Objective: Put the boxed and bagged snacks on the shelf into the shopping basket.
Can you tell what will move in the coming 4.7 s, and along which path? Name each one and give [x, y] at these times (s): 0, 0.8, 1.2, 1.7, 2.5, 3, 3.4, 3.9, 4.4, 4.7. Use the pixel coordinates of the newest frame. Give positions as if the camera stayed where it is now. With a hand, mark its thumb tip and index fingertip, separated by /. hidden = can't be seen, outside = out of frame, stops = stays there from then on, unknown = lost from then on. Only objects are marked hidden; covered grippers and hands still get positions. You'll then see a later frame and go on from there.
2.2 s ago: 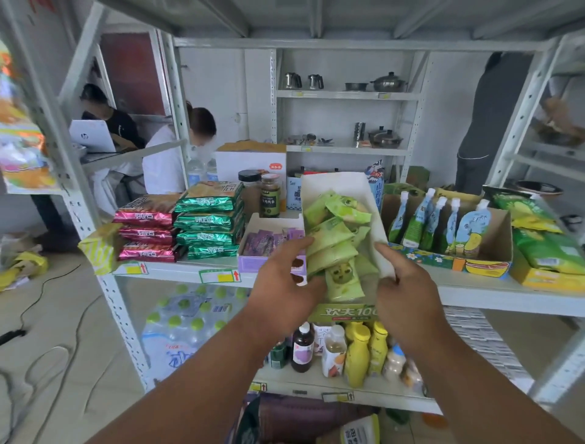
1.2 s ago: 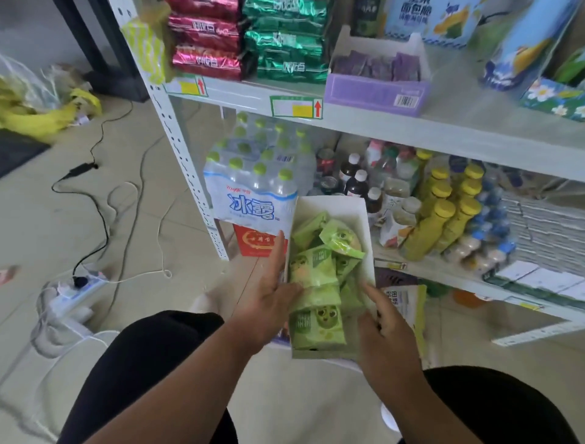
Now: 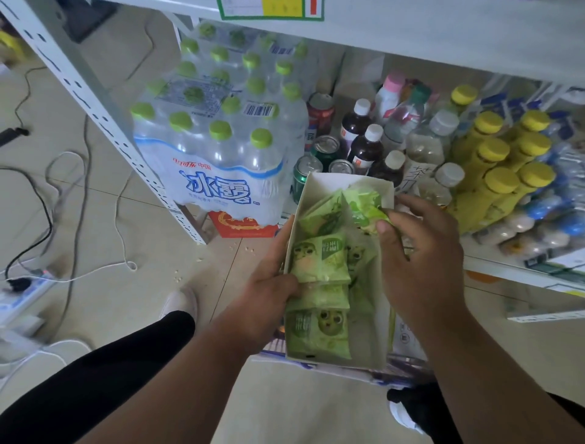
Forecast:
green and white cardboard snack box: [338, 272] [349, 281] [348, 277] [346, 278] [346, 285] [338, 283] [289, 284] [317, 291] [339, 307] [335, 300]
small green snack packet: [365, 208] [348, 248] [345, 251] [337, 261] [338, 269] [357, 255] [404, 268] hidden hidden hidden
small green snack packet: [322, 216] [343, 216] [346, 213] [342, 219] [330, 231] [323, 238] [289, 247] [322, 252] [337, 255] [346, 247]
small green snack packet: [320, 259] [318, 269] [328, 267] hidden hidden [321, 267] [276, 270] [304, 273] [327, 283] [317, 278]
small green snack packet: [320, 296] [332, 300] [331, 294] [330, 297] [330, 301] [319, 296] [278, 293] [302, 300] [329, 314] [323, 304]
small green snack packet: [319, 332] [326, 336] [324, 333] [324, 332] [325, 340] [313, 332] [276, 327] [296, 336] [319, 353] [314, 342]
left hand: [296, 290]/[306, 220] [328, 267]/[314, 214] [317, 258]/[316, 214] [321, 261]/[329, 246] [314, 262]/[320, 265] [301, 260]/[297, 212] [260, 272]/[254, 229] [284, 269]/[282, 227] [316, 280]/[318, 238] [309, 277]/[305, 232]
right hand: [384, 226]/[383, 216] [331, 261]/[339, 231] [358, 239]/[349, 227] [344, 255]/[341, 243] [341, 245]/[340, 244] [376, 230]/[373, 231] [417, 239]/[414, 242] [355, 256]/[356, 248] [343, 258]/[343, 249] [374, 231]/[372, 220]

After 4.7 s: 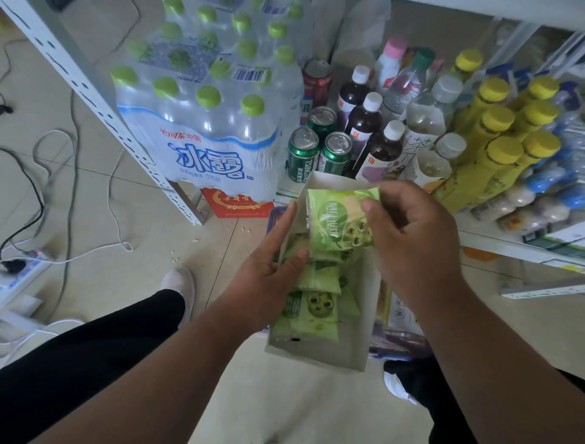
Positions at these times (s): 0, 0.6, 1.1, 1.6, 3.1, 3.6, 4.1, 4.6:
small green snack packet: [341, 220] [329, 229] [362, 194] [339, 224] hidden hidden hidden hidden
small green snack packet: [311, 252] [314, 244] [316, 238] [331, 247] [320, 227] [329, 218] [337, 214] [332, 218]
small green snack packet: [317, 277] [316, 273] [311, 266] [326, 277] hidden [309, 249] [316, 251] [330, 231]
small green snack packet: [308, 315] [309, 311] [305, 307] [315, 320] [305, 293] [304, 288] [310, 299] [314, 304]
left hand: [303, 251]/[298, 204] [293, 242]/[299, 200] [290, 240]/[291, 199] [303, 257]/[315, 216] [295, 240]/[292, 200] [288, 239]/[285, 197] [299, 248]/[298, 202] [299, 252]/[309, 208]
right hand: [370, 202]/[368, 191] [356, 214]/[360, 206] [382, 203]/[389, 188] [359, 231]/[357, 221] [348, 222]/[353, 203] [346, 222]/[352, 206] [352, 225]/[348, 195] [340, 241]/[345, 223]

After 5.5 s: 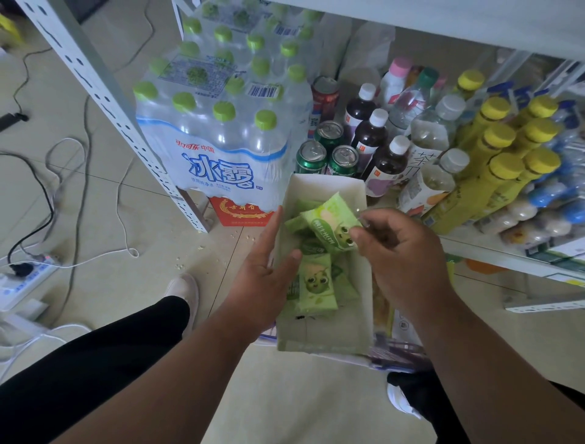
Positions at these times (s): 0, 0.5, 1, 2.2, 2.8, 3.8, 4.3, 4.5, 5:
green and white cardboard snack box: [324, 265] [325, 261] [323, 260] [329, 265] [328, 260] [338, 286] [333, 281] [329, 271] [329, 264]
small green snack packet: [331, 224] [326, 236] [339, 228] [324, 223] hidden hidden hidden hidden hidden
small green snack packet: [313, 284] [310, 287] [302, 281] [313, 281] [332, 231] [361, 233] [342, 219] [331, 210] [331, 204]
small green snack packet: hidden hidden hidden hidden [332, 282] [333, 304] [326, 295] [322, 285] [318, 281]
left hand: [298, 249]/[284, 206] [304, 248]/[282, 205] [306, 252]/[279, 202] [297, 253]/[299, 221] [295, 237]/[291, 210] [306, 270]/[323, 223] [296, 265]/[307, 223] [290, 262]/[300, 220] [292, 257]/[299, 216]
right hand: [355, 230]/[357, 215] [346, 241]/[346, 226] [352, 230]/[355, 219] [328, 285]/[304, 269] [353, 233]/[345, 223] [367, 233]/[365, 206] [342, 269]/[332, 254] [339, 285]/[329, 277] [331, 259]/[332, 263]

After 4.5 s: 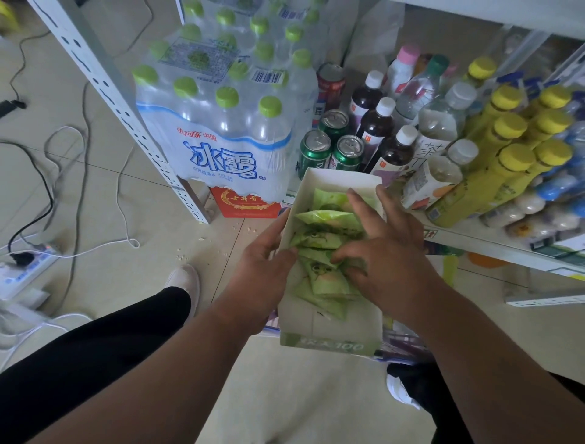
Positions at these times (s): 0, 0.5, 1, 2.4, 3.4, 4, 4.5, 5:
green and white cardboard snack box: [334, 263] [334, 256] [336, 261] [344, 276] [329, 248] [332, 247] [333, 253] [319, 250]
small green snack packet: [326, 276] [322, 272] [349, 228] [340, 247] [320, 228] [336, 225] [321, 246] [314, 240]
small green snack packet: hidden hidden [335, 291] [335, 309] [320, 283] [323, 281] [323, 288] [315, 282]
left hand: [293, 253]/[304, 211] [295, 248]/[303, 206] [311, 245]/[295, 205] [321, 261]/[316, 216] [305, 237]/[288, 199] [309, 240]/[291, 199] [307, 242]/[295, 204] [296, 238]/[281, 204]
right hand: [342, 277]/[333, 269] [335, 250]/[336, 254] [389, 204]/[387, 205] [352, 241]/[351, 206] [354, 223]/[347, 214] [358, 228]/[360, 206] [340, 257]/[342, 242] [312, 300]/[317, 268]

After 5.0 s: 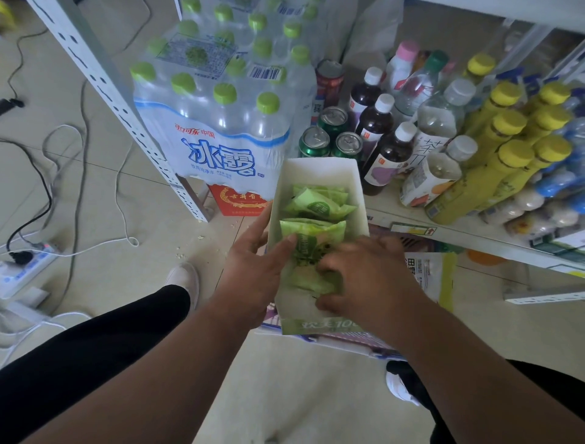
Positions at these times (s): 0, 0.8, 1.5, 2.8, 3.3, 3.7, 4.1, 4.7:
green and white cardboard snack box: [318, 247] [325, 241] [326, 236] [346, 229] [412, 263] outside hidden hidden
small green snack packet: [313, 237] [301, 229] [304, 223] [330, 214] [396, 219] outside hidden hidden
small green snack packet: [314, 279] [335, 232] [335, 234] [338, 243] [386, 258] [550, 207] outside outside
left hand: [294, 235]/[280, 201] [301, 237]/[280, 199] [305, 227]/[274, 188] [297, 270]/[310, 194] [322, 280]/[377, 212] unknown
right hand: [311, 297]/[315, 265] [373, 219]/[353, 216] [341, 240]/[350, 225] [395, 229]/[396, 186] [506, 251]/[513, 180] outside unknown

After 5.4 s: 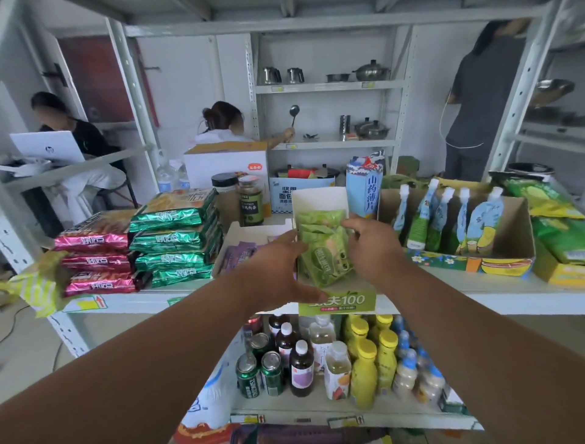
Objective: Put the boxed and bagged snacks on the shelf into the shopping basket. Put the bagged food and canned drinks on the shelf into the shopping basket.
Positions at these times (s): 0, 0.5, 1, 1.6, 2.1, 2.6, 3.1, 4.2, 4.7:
green and white cardboard snack box: [329, 251] [325, 250] [325, 246] [323, 240] [328, 245] stops
light blue bag of yam chips: [365, 189] [365, 189] [365, 189] [365, 189] [365, 189] [362, 198] [352, 145] [241, 339] [269, 420]
left hand: [326, 297]/[314, 242] [321, 307]/[321, 253] [317, 285]/[319, 260] [302, 267]/[294, 235] [319, 190]/[308, 173] [355, 168]/[354, 161] [329, 97]/[326, 100] [207, 399]/[214, 364] outside
right hand: [357, 238]/[344, 223] [336, 280]/[348, 223] [340, 290]/[333, 256] [333, 273]/[330, 246] [351, 192]/[360, 168] [361, 168]/[363, 162] [355, 117]/[393, 45] [233, 392]/[240, 332] outside/[257, 431]

